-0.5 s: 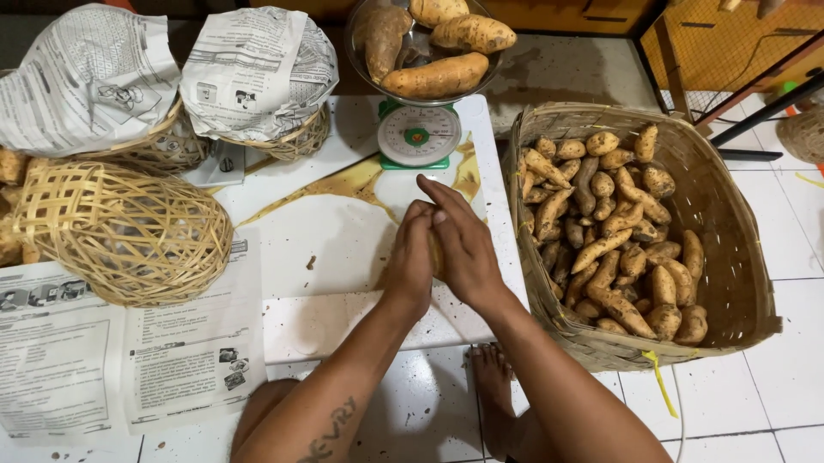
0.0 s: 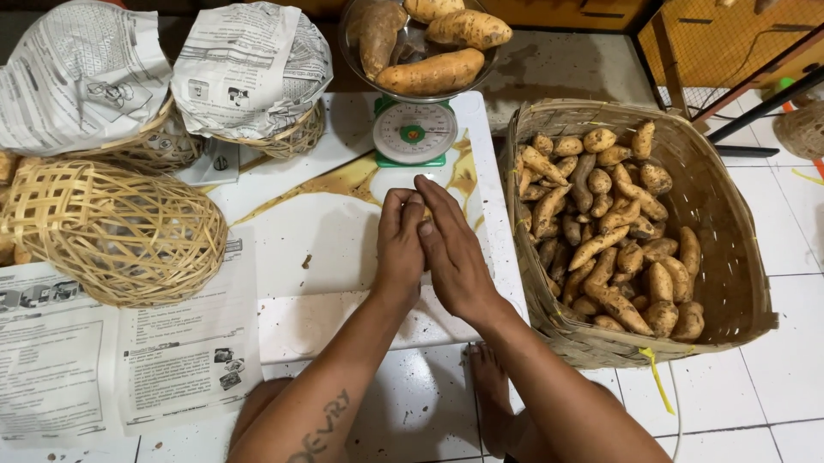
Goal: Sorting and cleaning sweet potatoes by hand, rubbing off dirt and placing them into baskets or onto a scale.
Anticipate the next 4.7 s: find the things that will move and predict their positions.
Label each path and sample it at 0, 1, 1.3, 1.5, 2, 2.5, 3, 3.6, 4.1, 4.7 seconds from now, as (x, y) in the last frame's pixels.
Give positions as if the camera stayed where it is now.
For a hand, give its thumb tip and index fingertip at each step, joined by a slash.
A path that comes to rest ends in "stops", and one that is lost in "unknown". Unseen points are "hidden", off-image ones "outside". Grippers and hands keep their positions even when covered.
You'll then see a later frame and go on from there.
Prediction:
small yellow sweet potato: (425, 225) (433, 217) (438, 222) (441, 226) (425, 217) (455, 200) (419, 222) (443, 207) (413, 217) (435, 199)
left hand: (417, 201)/(424, 205) (436, 203)/(427, 200) (425, 197)/(429, 204) (451, 212)/(450, 215) (398, 192)/(417, 198) (429, 200)/(424, 188) (398, 189)/(407, 176) (425, 205)/(439, 178) (387, 202)/(418, 190) (420, 203)/(416, 166)
right hand: (427, 219)/(418, 179) (452, 210)/(435, 176) (419, 235)/(425, 173) (452, 212)/(445, 160) (419, 220)/(433, 159) (453, 199)/(454, 176) (414, 233)/(411, 194) (428, 220)/(433, 170) (414, 233)/(403, 192) (431, 222)/(437, 167)

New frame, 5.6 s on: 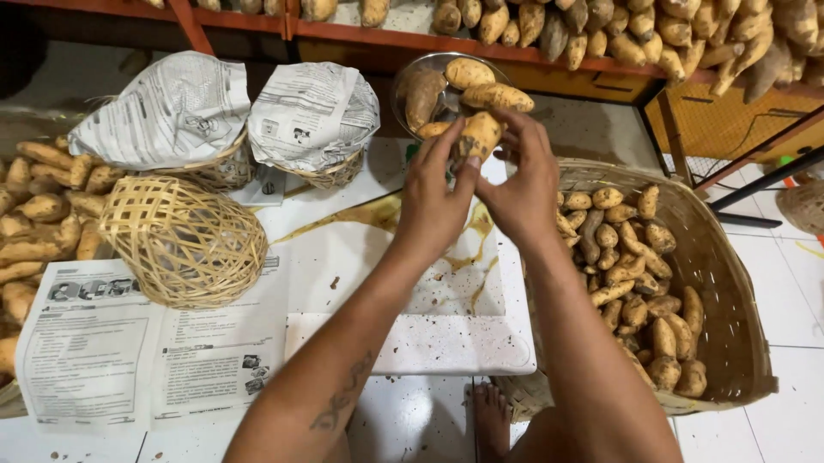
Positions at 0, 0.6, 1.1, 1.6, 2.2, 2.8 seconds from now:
small yellow sweet potato: (479, 135) (457, 84) (452, 95) stops
tapered dirt-speckled sweet potato: (498, 98) hidden hidden (484, 87) (493, 90) (494, 92)
left hand: (472, 162)/(460, 120) (435, 99)/(438, 79) (433, 103)/(439, 79) (450, 106)/(436, 81) (457, 113)/(447, 78) (457, 109)/(439, 86)
right hand: (470, 161)/(493, 111) (461, 111)/(465, 64) (472, 89)/(464, 65) (497, 99)/(493, 68) (505, 99)/(496, 77) (514, 99)/(484, 76)

